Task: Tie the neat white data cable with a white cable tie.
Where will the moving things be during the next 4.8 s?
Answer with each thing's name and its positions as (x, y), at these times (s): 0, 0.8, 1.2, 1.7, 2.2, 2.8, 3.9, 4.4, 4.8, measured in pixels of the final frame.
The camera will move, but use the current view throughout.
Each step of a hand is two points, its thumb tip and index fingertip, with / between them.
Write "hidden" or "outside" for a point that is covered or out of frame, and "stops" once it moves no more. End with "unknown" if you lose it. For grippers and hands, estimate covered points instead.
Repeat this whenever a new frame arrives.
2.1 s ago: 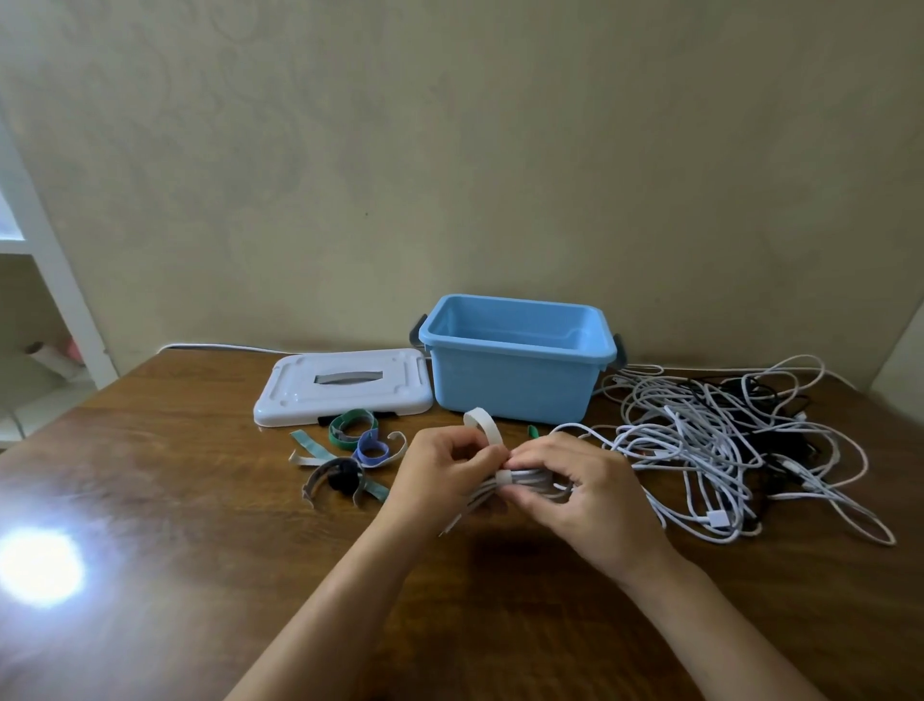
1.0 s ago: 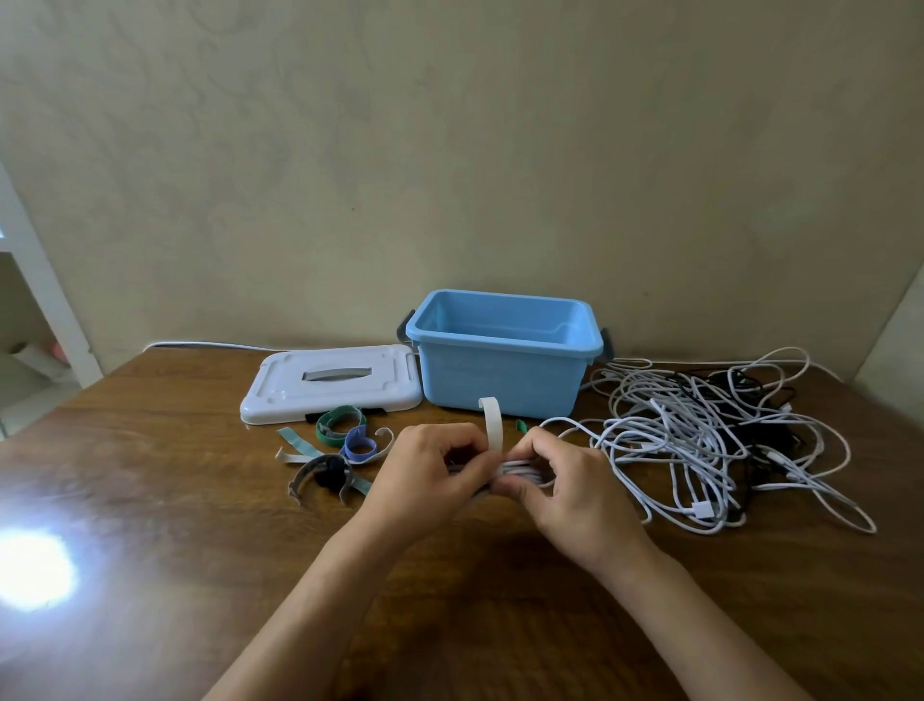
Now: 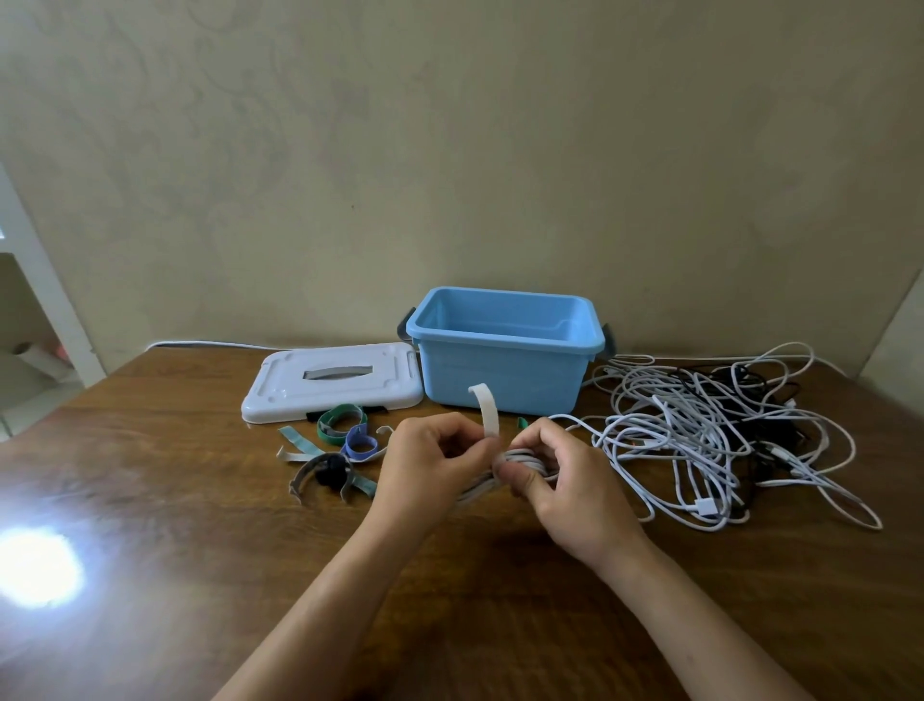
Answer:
coiled white data cable: (505, 468) (517, 475) (519, 474) (522, 475) (532, 481) (513, 461) (550, 474) (507, 464) (466, 433)
white cable tie: (488, 413) (508, 432) (510, 437) (528, 452) (531, 467) (495, 443) (525, 471) (499, 446) (459, 422)
left hand: (496, 442)/(496, 443) (504, 459)/(508, 453) (511, 462)/(509, 465) (515, 472)/(513, 464) (527, 488)/(531, 462) (509, 462)/(508, 444) (537, 474)/(526, 465) (498, 435)/(499, 444) (443, 409)/(446, 410)
right hand: (493, 463)/(506, 456) (505, 461)/(519, 452) (513, 453)/(515, 451) (516, 446)/(518, 448) (522, 454)/(520, 457) (512, 455)/(513, 442) (524, 445)/(525, 459) (502, 442)/(495, 435) (456, 417)/(466, 414)

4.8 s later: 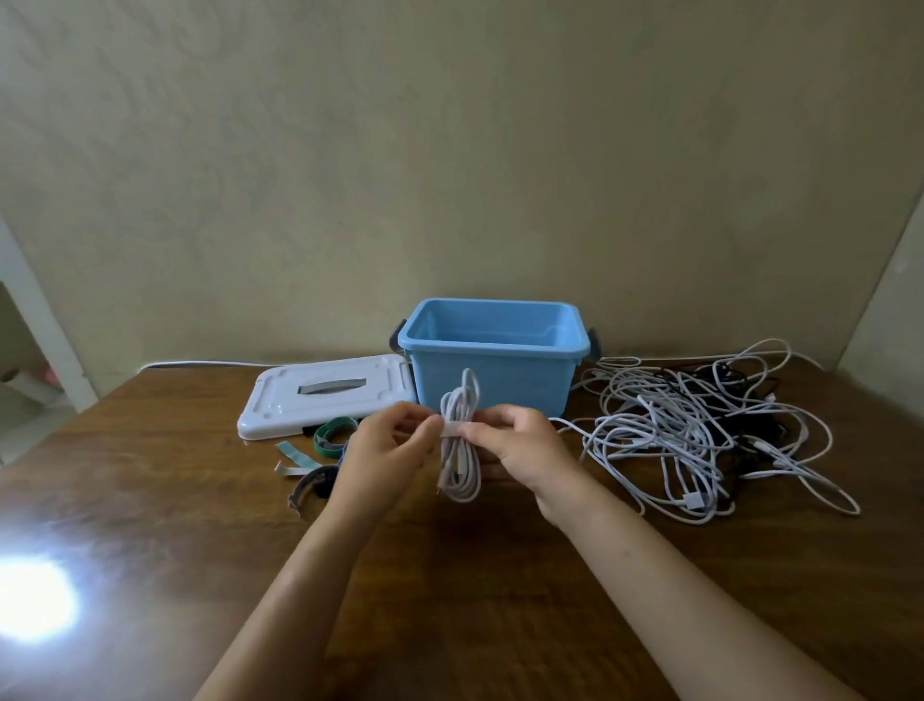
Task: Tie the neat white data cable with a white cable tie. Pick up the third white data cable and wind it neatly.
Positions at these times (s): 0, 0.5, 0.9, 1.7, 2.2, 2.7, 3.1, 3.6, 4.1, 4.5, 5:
coiled white data cable: (459, 438) (415, 426) (433, 409) stops
white cable tie: (453, 429) (425, 423) hidden hidden hidden hidden hidden hidden hidden (422, 425) (422, 425)
long white USB cable: (618, 448) (618, 448) (592, 453) (552, 420) (560, 447) (584, 453) (539, 487) (520, 475) (514, 488) (494, 488) (504, 494)
left hand: (438, 418)/(441, 419) (424, 424)/(427, 409) (452, 443)/(455, 423) (506, 421)/(508, 401) (455, 412)/(468, 420) (486, 418)/(501, 412) (472, 408)/(492, 422) (419, 381)/(436, 414) (428, 386)/(444, 358) (326, 372)/(376, 347) (431, 397)/(433, 389)
right hand: (450, 425)/(460, 422) (434, 409)/(439, 421) (587, 431)/(580, 407) (527, 417)/(517, 398) (639, 444)/(643, 379) (626, 347)/(621, 337) (499, 420)/(487, 392) (616, 395)/(615, 398) (529, 344)/(521, 338) (528, 422)/(511, 433) (522, 404)/(495, 402)

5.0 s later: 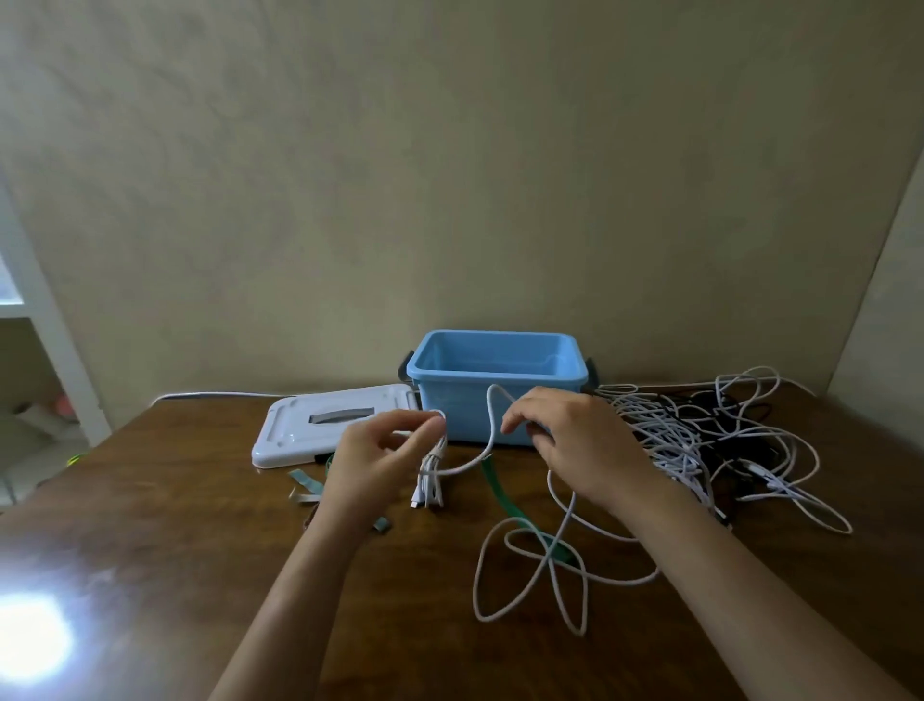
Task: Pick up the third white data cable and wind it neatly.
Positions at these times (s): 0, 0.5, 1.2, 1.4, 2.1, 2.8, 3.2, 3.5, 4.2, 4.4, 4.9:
long white USB cable: (513, 513) (496, 511) (449, 495) (445, 494) (435, 499) (458, 449) (449, 438) (460, 439) (466, 438) (467, 436) (453, 435)
left hand: (443, 423)/(444, 416) (448, 421)/(480, 422) (400, 392)/(413, 436) (397, 389)/(411, 433) (411, 408)/(423, 426) (462, 438)/(490, 468) (459, 434)/(492, 457) (467, 437)/(470, 476) (456, 447)/(476, 465) (465, 453)/(479, 464) (476, 427)/(479, 452)
right hand: (526, 430)/(501, 428) (477, 440)/(470, 411) (423, 516)/(440, 493) (421, 527)/(421, 525) (471, 504)/(474, 517) (493, 466)/(504, 470) (498, 458)/(516, 484) (502, 460)/(518, 475) (528, 426)/(512, 437) (517, 423)/(490, 442) (472, 475)/(457, 459)

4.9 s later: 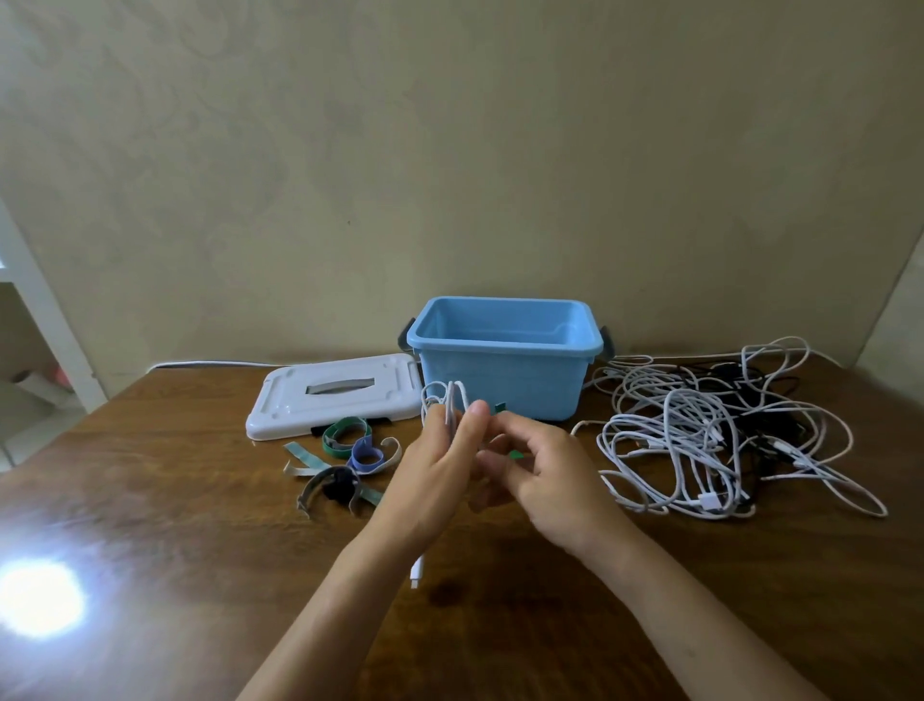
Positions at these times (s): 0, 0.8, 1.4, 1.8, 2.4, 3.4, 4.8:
long white USB cable: (455, 408) (428, 381) (464, 403) (489, 417) (462, 404) (439, 381) (458, 414)
left hand: (480, 400)/(483, 427) (421, 376)/(455, 415) (468, 401)/(494, 450) (491, 420)/(490, 472) (476, 407)/(489, 419) (440, 376)/(464, 421) (471, 410)/(473, 451)
right hand: (475, 451)/(458, 434) (428, 477)/(456, 550) (499, 433)/(505, 451) (510, 424)/(534, 455) (488, 423)/(484, 457) (435, 498)/(459, 544) (517, 419)/(515, 435)

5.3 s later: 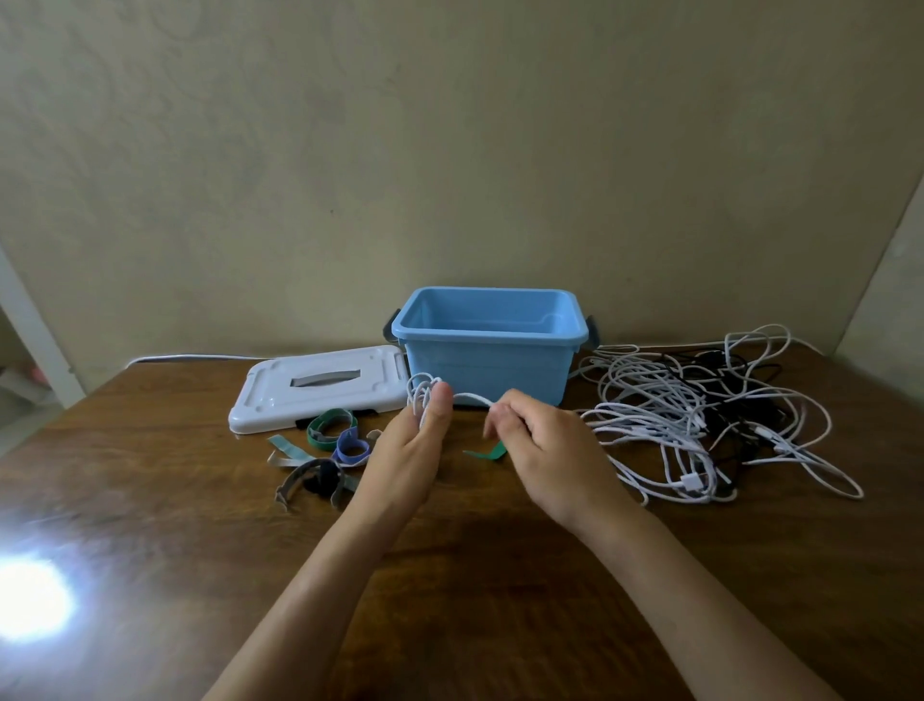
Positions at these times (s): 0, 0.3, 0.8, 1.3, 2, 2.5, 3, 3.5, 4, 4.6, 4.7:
long white USB cable: (436, 399) (452, 402) (408, 384) (422, 388) (448, 403) (423, 388) (441, 399) (409, 372) (424, 385) (439, 401) (442, 402)
left hand: (447, 380)/(469, 414) (471, 399)/(479, 437) (411, 369)/(434, 408) (438, 383)/(454, 437) (463, 398)/(460, 460) (428, 375)/(435, 437) (468, 393)/(471, 427) (423, 364)/(446, 407) (436, 376)/(462, 427) (456, 393)/(477, 437) (459, 395)/(481, 439)
right hand: (493, 405)/(490, 439) (454, 442)/(440, 439) (422, 490)/(421, 514) (476, 463)/(482, 474) (499, 417)/(496, 434) (509, 405)/(493, 425) (452, 440)/(434, 424) (414, 470)/(433, 524) (458, 480)/(480, 494) (484, 432)/(495, 433) (488, 425)/(492, 429)

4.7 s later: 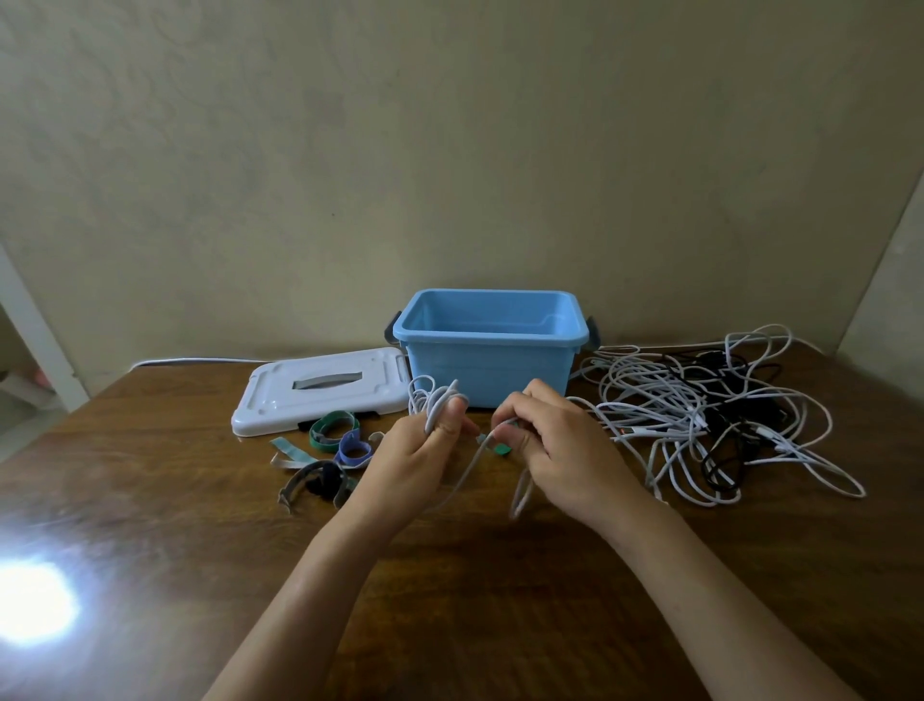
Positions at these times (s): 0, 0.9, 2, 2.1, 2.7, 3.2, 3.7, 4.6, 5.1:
long white USB cable: (443, 403) (439, 397) (423, 387) (416, 385) (435, 391) (449, 406) (459, 413) (431, 398) (434, 405)
left hand: (461, 396)/(483, 440) (456, 386)/(469, 435) (436, 384)/(458, 423) (424, 376)/(450, 421) (448, 385)/(469, 427) (465, 407)/(462, 447) (474, 412)/(465, 454) (448, 396)/(455, 424) (484, 409)/(467, 411)
right hand: (489, 426)/(493, 430) (526, 382)/(522, 425) (427, 465)/(441, 521) (423, 467)/(437, 527) (441, 501)/(456, 525) (478, 446)/(503, 451) (496, 427)/(529, 441) (514, 407)/(506, 423) (474, 428)/(468, 429)

